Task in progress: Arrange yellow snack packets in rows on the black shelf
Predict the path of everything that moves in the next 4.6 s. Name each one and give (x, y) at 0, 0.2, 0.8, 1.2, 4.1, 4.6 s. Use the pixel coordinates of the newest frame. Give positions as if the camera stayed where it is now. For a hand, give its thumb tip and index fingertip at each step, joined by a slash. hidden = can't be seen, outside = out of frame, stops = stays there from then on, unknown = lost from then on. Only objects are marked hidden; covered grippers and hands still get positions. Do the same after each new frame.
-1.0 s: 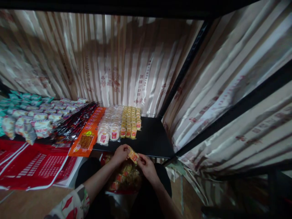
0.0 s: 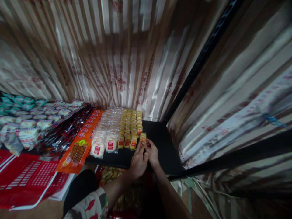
yellow snack packet: hidden hidden hidden hidden (121, 185) (133, 172)
left hand: (146, 154)/(145, 145) (145, 152)/(142, 143) (144, 147)/(141, 140) (145, 147)/(141, 141) (115, 196)/(118, 187) (130, 181)/(128, 179)
right hand: (144, 143)/(144, 139) (142, 140)/(143, 137) (142, 140)/(142, 134) (142, 140)/(143, 134) (128, 183)/(126, 177) (132, 181)/(134, 171)

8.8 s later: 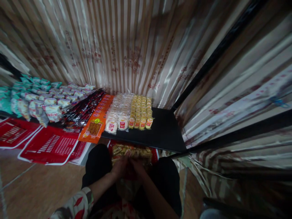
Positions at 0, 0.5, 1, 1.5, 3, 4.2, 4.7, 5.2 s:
yellow snack packet: hidden (138, 153) (146, 146) (152, 128) (150, 124) stops
left hand: (126, 166)/(130, 154) (131, 157)/(134, 146) (145, 146)/(146, 133) (148, 134)/(149, 125) (149, 137)/(151, 130) stops
right hand: (129, 156)/(127, 158) (142, 158)/(141, 153) (147, 150)/(148, 145) (151, 132)/(152, 132) (159, 116)/(156, 114) (161, 111)/(156, 110) (161, 107)/(157, 106) (161, 103)/(157, 102)

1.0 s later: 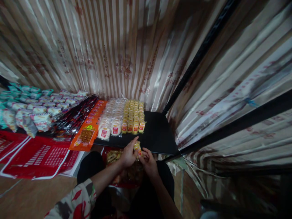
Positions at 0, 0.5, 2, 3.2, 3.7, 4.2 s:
yellow snack packet: (138, 150) (144, 132) (143, 128) stops
left hand: (137, 150)/(138, 137) (140, 138)/(141, 129) (141, 141)/(143, 134) stops
right hand: (139, 155)/(141, 149) (144, 136)/(144, 136) (150, 120)/(148, 118) (153, 115)/(148, 113) (152, 111)/(148, 109) (152, 106)/(149, 106)

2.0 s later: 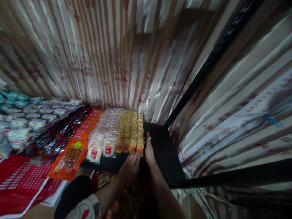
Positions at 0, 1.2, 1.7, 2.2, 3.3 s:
left hand: (139, 165)/(141, 155) (140, 164)/(141, 154) (140, 163)/(142, 153) (140, 162)/(142, 152) (139, 197)/(144, 185)
right hand: (150, 137)/(147, 133) (152, 131)/(147, 127) (152, 126)/(148, 122) (152, 120)/(148, 118) outside

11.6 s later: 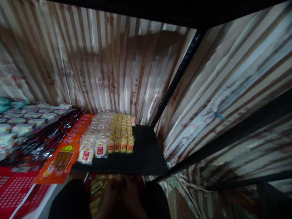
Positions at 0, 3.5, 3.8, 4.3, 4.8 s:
right hand: (125, 185)/(121, 177) (142, 171)/(138, 163) (131, 190)/(127, 182) (122, 183)/(118, 182) (119, 180)/(117, 179)

